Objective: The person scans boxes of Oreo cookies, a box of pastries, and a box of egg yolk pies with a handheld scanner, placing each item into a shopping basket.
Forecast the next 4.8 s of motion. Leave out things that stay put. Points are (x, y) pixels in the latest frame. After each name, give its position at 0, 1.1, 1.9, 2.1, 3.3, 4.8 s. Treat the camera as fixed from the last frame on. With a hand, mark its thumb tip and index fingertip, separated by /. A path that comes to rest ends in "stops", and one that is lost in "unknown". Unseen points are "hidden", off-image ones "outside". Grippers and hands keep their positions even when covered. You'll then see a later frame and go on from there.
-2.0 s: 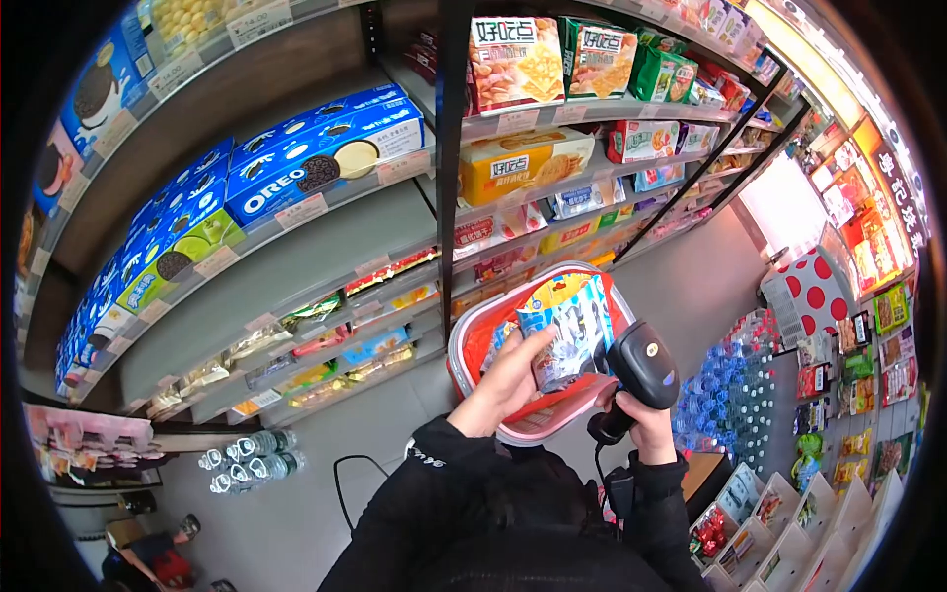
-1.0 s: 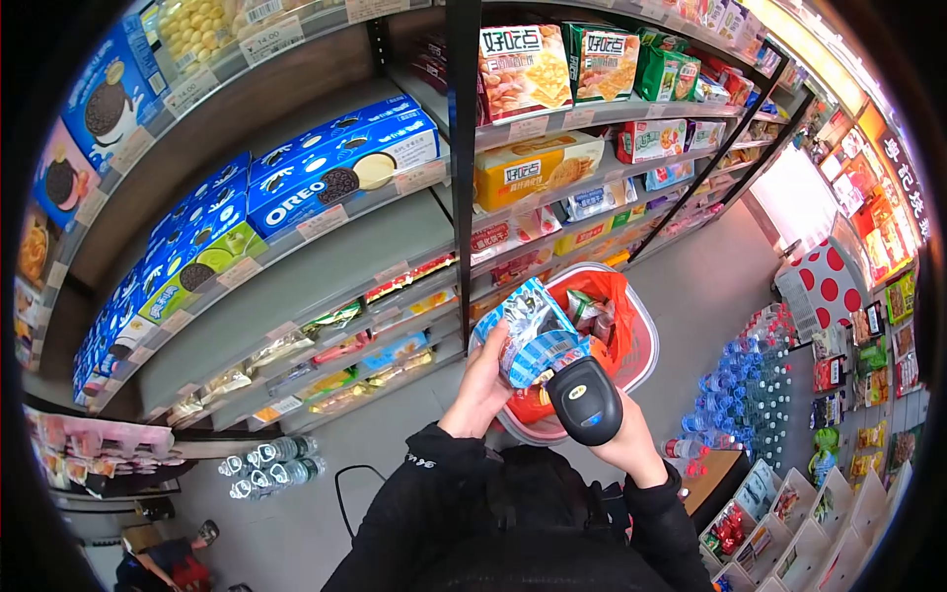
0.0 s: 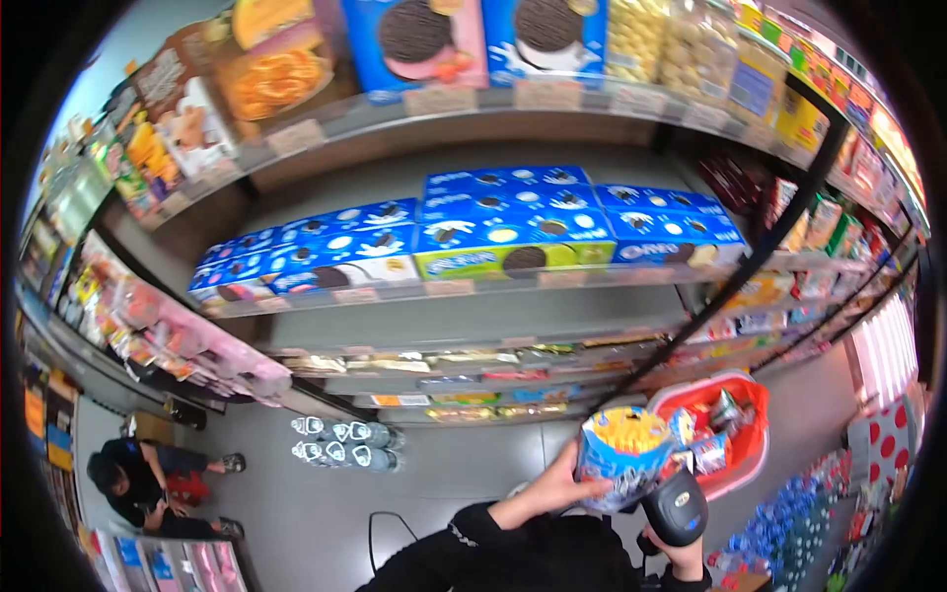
black handheld barcode scanner: (675, 508) (596, 571) (318, 390) (299, 360) (276, 324) (351, 355)
blue striped snack pouch: (623, 459) (533, 528) (297, 359) (281, 336) hidden hidden
left hand: (609, 484)/(601, 434) (516, 556)/(499, 508) (283, 373)/(287, 350) (270, 346)/(269, 322) (279, 317)/(270, 311) (292, 302)/(287, 294)
right hand: (643, 539)/(662, 497) outside/(588, 549) (323, 422)/(311, 374) (299, 389)/(294, 349) (272, 335)/(282, 332) (347, 385)/(350, 343)

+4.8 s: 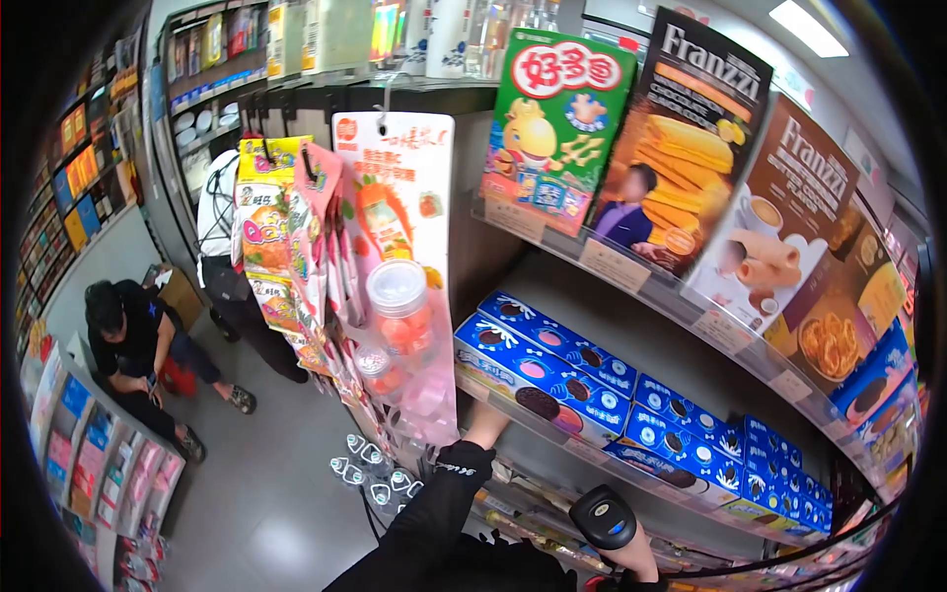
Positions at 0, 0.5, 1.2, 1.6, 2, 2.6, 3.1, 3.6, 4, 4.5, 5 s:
black handheld barcode scanner: (602, 518) (623, 556) outside hidden hidden hidden hidden hidden hidden hidden hidden
left hand: (515, 393)/(509, 377) (551, 431)/(538, 406) outside outside outside outside outside outside outside outside outside
right hand: (587, 545)/(601, 503) (607, 579)/(628, 535) outside unknown

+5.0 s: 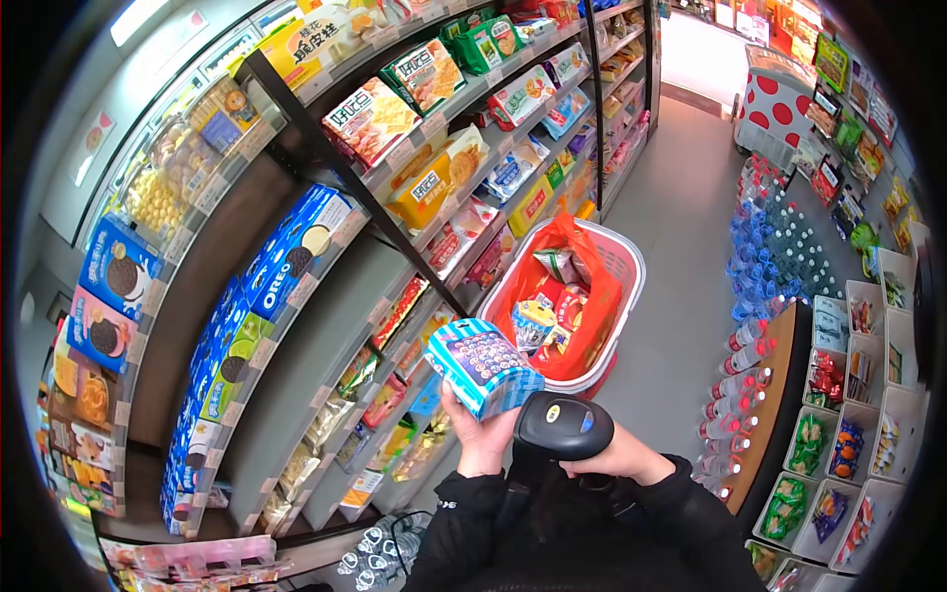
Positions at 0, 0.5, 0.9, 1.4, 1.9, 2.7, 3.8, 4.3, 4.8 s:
black handheld barcode scanner: (564, 426) (577, 432) (537, 449) (362, 512) (256, 528) (255, 520) (252, 518) (255, 513) (314, 481)
blue striped snack pouch: (482, 367) (481, 380) (454, 435) (337, 493) (234, 516) (223, 516) hidden hidden hidden
left hand: (444, 383)/(483, 348) (442, 402)/(484, 361) (452, 451)/(406, 415) (355, 515)/(302, 492) (253, 522)/(216, 530) (226, 508)/(206, 527) (220, 501)/(213, 504) (226, 506)/(207, 515) (297, 475)/(291, 464)
right hand: (563, 468)/(551, 425) (570, 474)/(563, 448) (537, 492)/(512, 441) (379, 543)/(352, 509) (268, 547)/(252, 523) (268, 539)/(253, 517) (264, 536)/(250, 513) (266, 531)/(249, 504) (325, 507)/(308, 471)

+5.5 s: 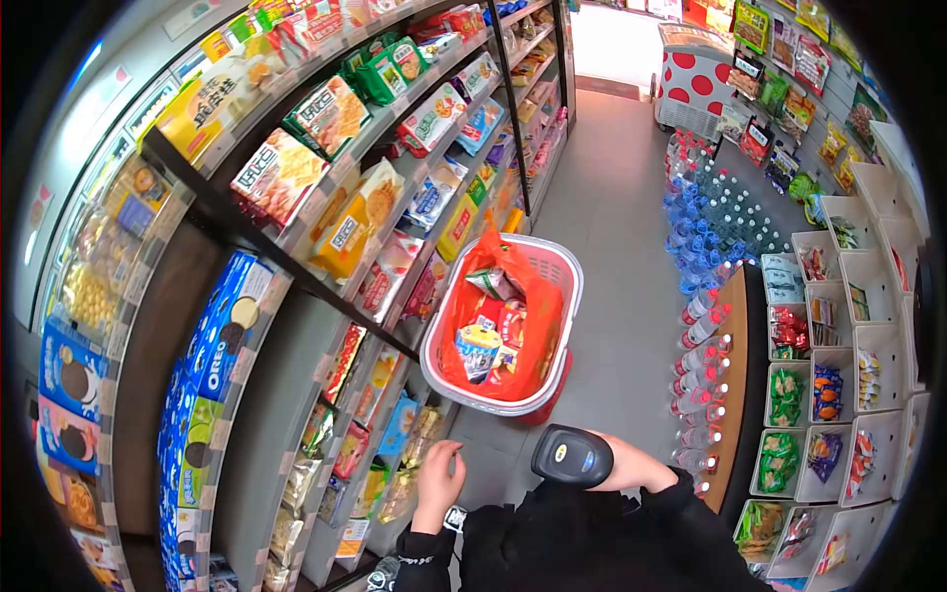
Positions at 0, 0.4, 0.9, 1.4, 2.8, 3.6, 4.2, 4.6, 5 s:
black handheld barcode scanner: (573, 456) (589, 430) (568, 394) (558, 376) (551, 418) (540, 506) (356, 584) outside outside
blue striped snack pouch: (478, 351) (478, 351) (480, 345) (481, 358) (481, 385) (464, 469) (340, 563) outside outside
left hand: (456, 456)/(456, 445) (467, 401)/(467, 391) (471, 330)/(475, 325) (480, 325)/(483, 327) (467, 361)/(476, 351) (438, 461)/(442, 445) (306, 557)/(301, 548) outside outside
right hand: (574, 486)/(557, 441) (589, 461)/(580, 414) (555, 420)/(564, 384) (537, 396)/(557, 370) (565, 442)/(554, 411) (560, 526)/(536, 499) outside/(328, 556) outside outside/(220, 584)

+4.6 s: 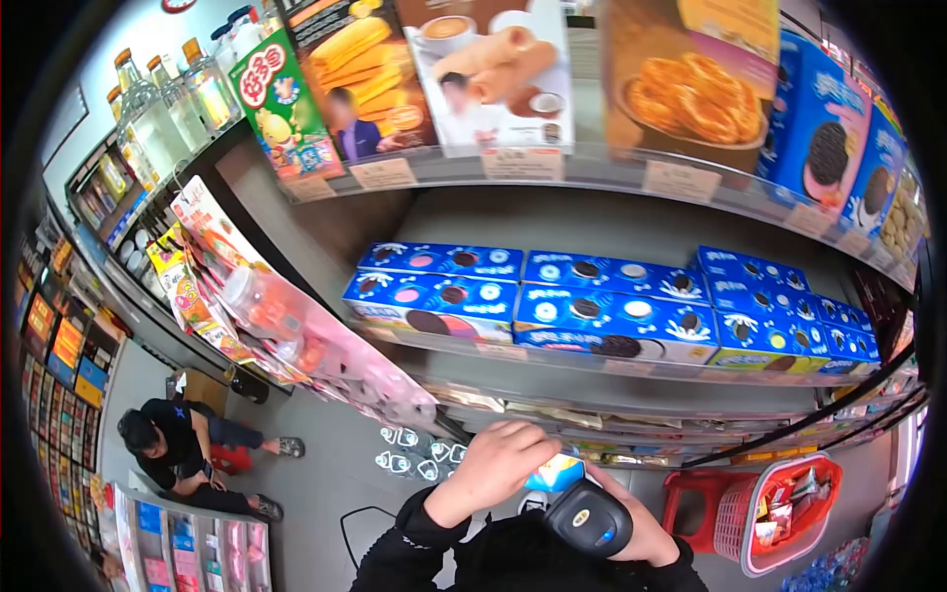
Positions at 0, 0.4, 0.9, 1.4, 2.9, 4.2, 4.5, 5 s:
black handheld barcode scanner: (589, 519) (526, 442) (533, 418) (528, 414) (483, 379) (455, 377) (450, 377) (570, 447)
blue striped snack pouch: (555, 474) (489, 393) (497, 384) (476, 374) (446, 355) (425, 356) stops
left hand: (541, 461)/(556, 447) (474, 394)/(478, 377) (480, 382)/(484, 362) (461, 364)/(439, 351) (415, 349)/(403, 337) (439, 400)/(410, 366) (446, 395)/(412, 365) (462, 397)/(464, 359)
right hand: (582, 542)/(577, 489) (514, 471)/(524, 393) (517, 444)/(529, 381) (516, 442)/(522, 383) (481, 413)/(478, 382) (457, 409)/(452, 375) (456, 411)/(450, 381) (565, 479)/(566, 421)

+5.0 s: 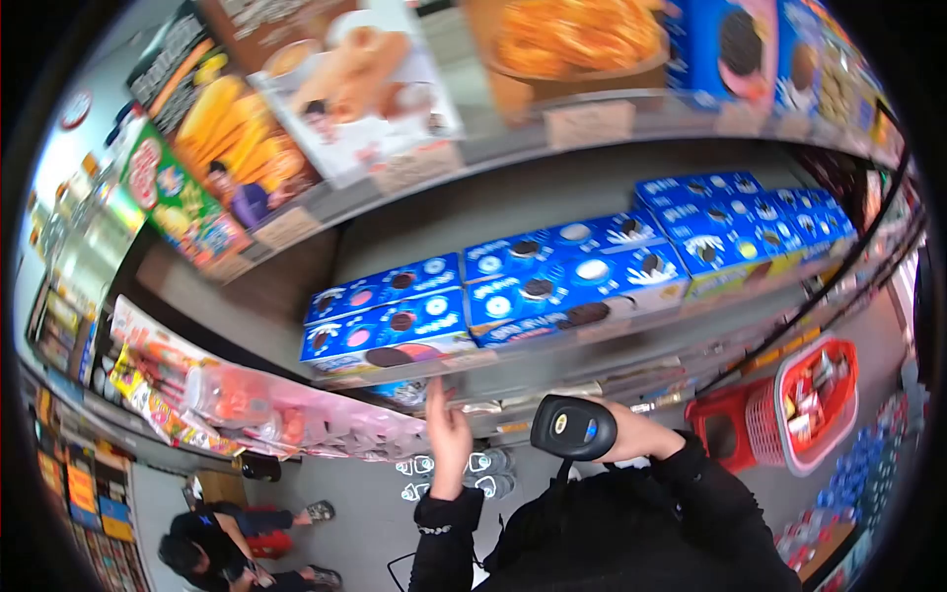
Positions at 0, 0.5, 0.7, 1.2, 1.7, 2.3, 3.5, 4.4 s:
black handheld barcode scanner: (573, 428) (660, 440) (654, 442) (653, 446) (669, 448) (718, 467) (852, 506) (861, 491)
blue striped snack pouch: (401, 392) (401, 392) (401, 392) (375, 379) (390, 384) (414, 385) stops
left hand: (453, 413)/(440, 376) (450, 409)/(432, 374) (466, 399)/(472, 373) (436, 392)/(437, 380) (462, 385)/(464, 375) (586, 480)/(591, 451) (793, 498)/(795, 477) (811, 418)/(809, 414)
right hand: (580, 461)/(560, 404) (654, 472)/(655, 413) (648, 472)/(646, 416) (648, 477)/(648, 421) (664, 478)/(666, 418) (711, 498)/(716, 443) (841, 526)/(855, 495) (853, 502)/(860, 487)

